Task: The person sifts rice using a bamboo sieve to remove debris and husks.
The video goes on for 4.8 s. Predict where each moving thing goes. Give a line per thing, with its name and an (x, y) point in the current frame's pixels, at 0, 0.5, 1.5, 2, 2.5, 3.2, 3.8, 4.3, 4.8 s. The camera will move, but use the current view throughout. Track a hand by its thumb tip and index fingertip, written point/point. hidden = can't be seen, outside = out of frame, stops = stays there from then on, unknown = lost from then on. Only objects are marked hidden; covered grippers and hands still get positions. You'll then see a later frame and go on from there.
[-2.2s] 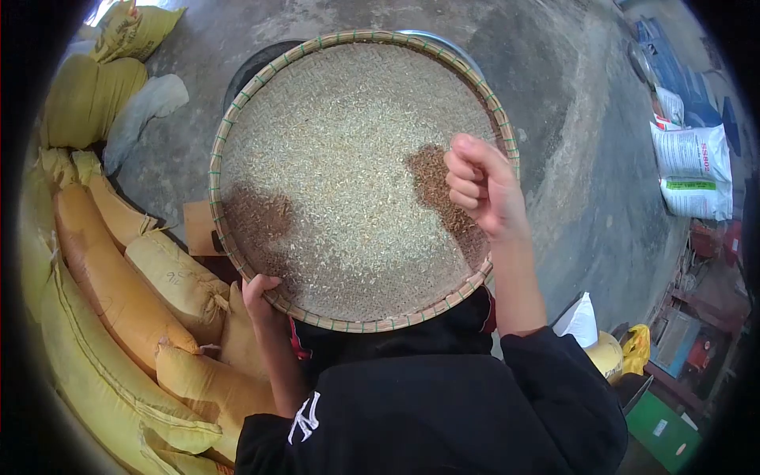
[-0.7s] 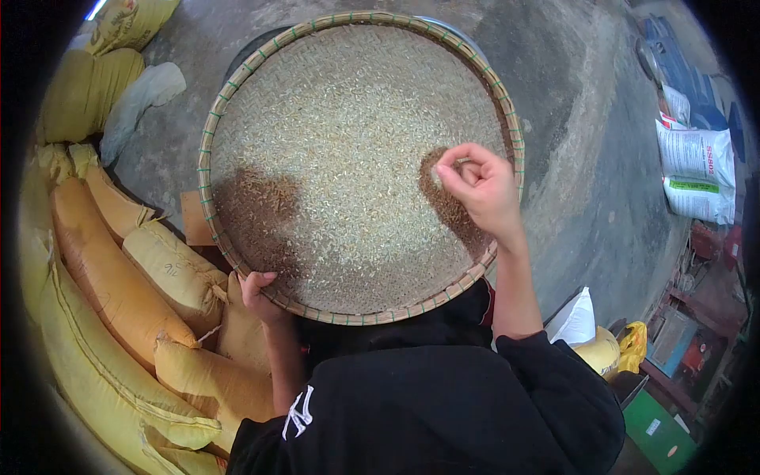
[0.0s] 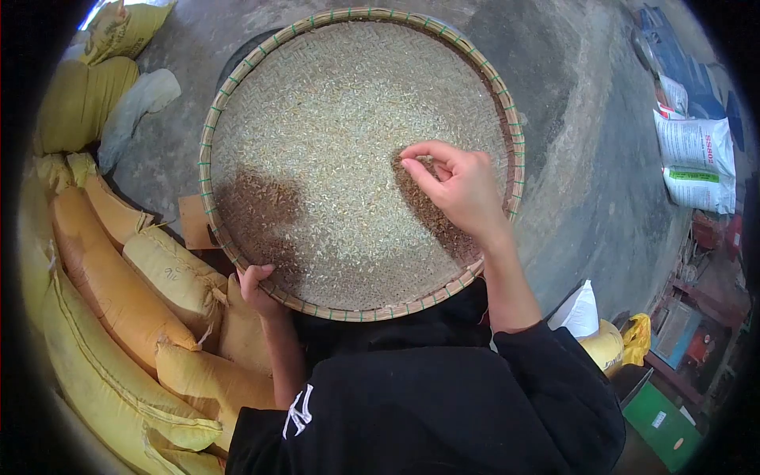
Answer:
right hand: (418, 164)/(415, 159) (484, 148)/(475, 156) (497, 152)/(494, 162) (453, 164)/(444, 167) (449, 164)/(451, 163) (480, 168)/(479, 172) (438, 178)/(433, 175) stops

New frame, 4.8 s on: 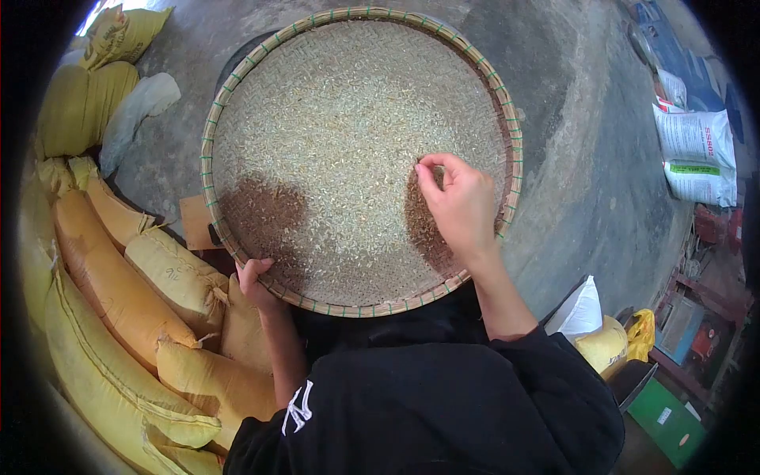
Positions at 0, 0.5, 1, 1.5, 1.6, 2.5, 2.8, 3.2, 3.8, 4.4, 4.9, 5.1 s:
left hand: (258, 261)/(258, 242) (260, 262)/(258, 231) (260, 261)/(261, 238) (260, 261)/(257, 230) (261, 261)/(258, 230) (261, 263)/(257, 230) (258, 261)/(262, 236) (258, 258)/(263, 251) (257, 263)/(260, 240) (257, 264)/(261, 251) (258, 265)/(258, 234) (257, 262)/(264, 261)
right hand: (428, 167)/(431, 167) (434, 171)/(436, 168) (489, 169)/(490, 178) (424, 195)/(427, 188) (421, 196)/(425, 189) (443, 184)/(444, 178) (435, 183)/(441, 179) (515, 193)/(511, 203) (501, 209)/(514, 224) (456, 214)/(459, 208) (491, 212)/(490, 215) (533, 213)/(531, 232)

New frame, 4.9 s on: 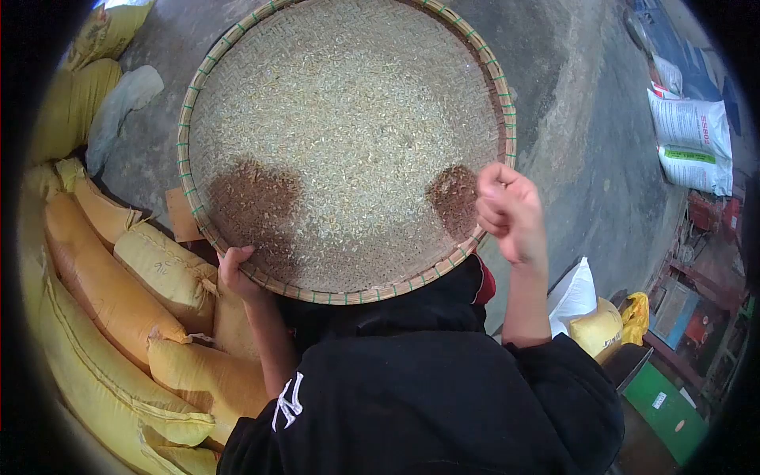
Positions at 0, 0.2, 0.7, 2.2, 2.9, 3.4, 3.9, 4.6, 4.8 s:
left hand: (240, 253)/(239, 221) (239, 250)/(245, 249) (245, 259)/(248, 265) (249, 259)/(238, 239) (249, 258)/(249, 252) (247, 256)/(245, 244) (248, 258)/(243, 240) stops
right hand: (484, 190)/(483, 193) (530, 190)/(528, 211) (462, 170)/(456, 166) (444, 184)/(435, 185) (430, 194)/(434, 188) (481, 185)/(482, 195) (442, 179)/(436, 173) (451, 182)/(453, 181) (514, 178)/(510, 185)

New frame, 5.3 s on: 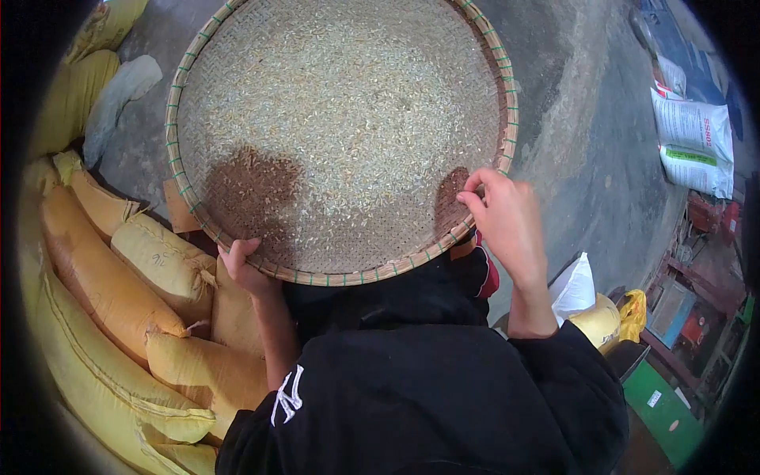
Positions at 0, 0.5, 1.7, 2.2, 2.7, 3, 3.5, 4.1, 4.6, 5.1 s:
right hand: (467, 193)/(476, 189) (498, 180)/(501, 190) (496, 167)/(497, 181) (408, 203)/(400, 201) (393, 202)/(396, 195) (403, 201)/(409, 199) (395, 206)/(400, 198) (432, 200)/(434, 213) (398, 201)/(394, 195) (398, 197)/(399, 191)

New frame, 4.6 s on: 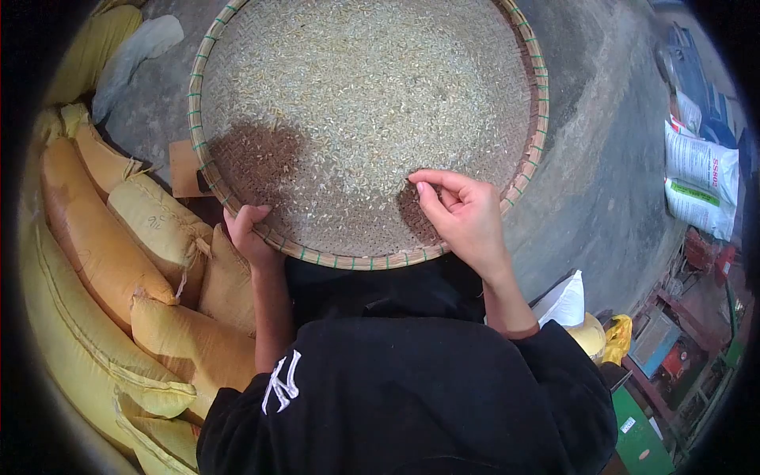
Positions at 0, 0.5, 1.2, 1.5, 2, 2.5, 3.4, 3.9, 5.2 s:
right hand: (423, 189)/(419, 182) (424, 184)/(426, 179) (444, 190)/(445, 184) (466, 184)/(470, 200) (484, 172)/(494, 214) (411, 193)/(415, 183) (409, 195)/(415, 187) (429, 192)/(423, 199) (446, 180)/(435, 196)

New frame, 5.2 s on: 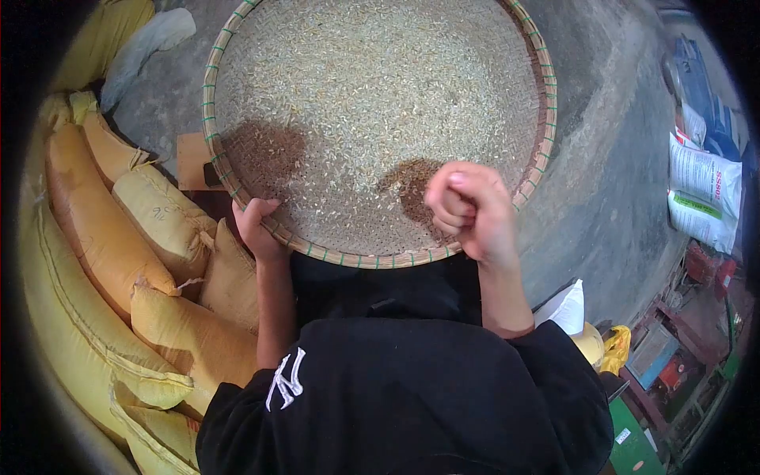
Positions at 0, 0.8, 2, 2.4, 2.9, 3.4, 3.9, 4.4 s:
right hand: (456, 184)/(445, 198) (391, 193)/(396, 189) (410, 179)/(398, 176) (400, 188)/(397, 176) (405, 186)/(408, 179) (478, 167)/(473, 181) (410, 169)/(410, 157) (474, 163)/(471, 172)

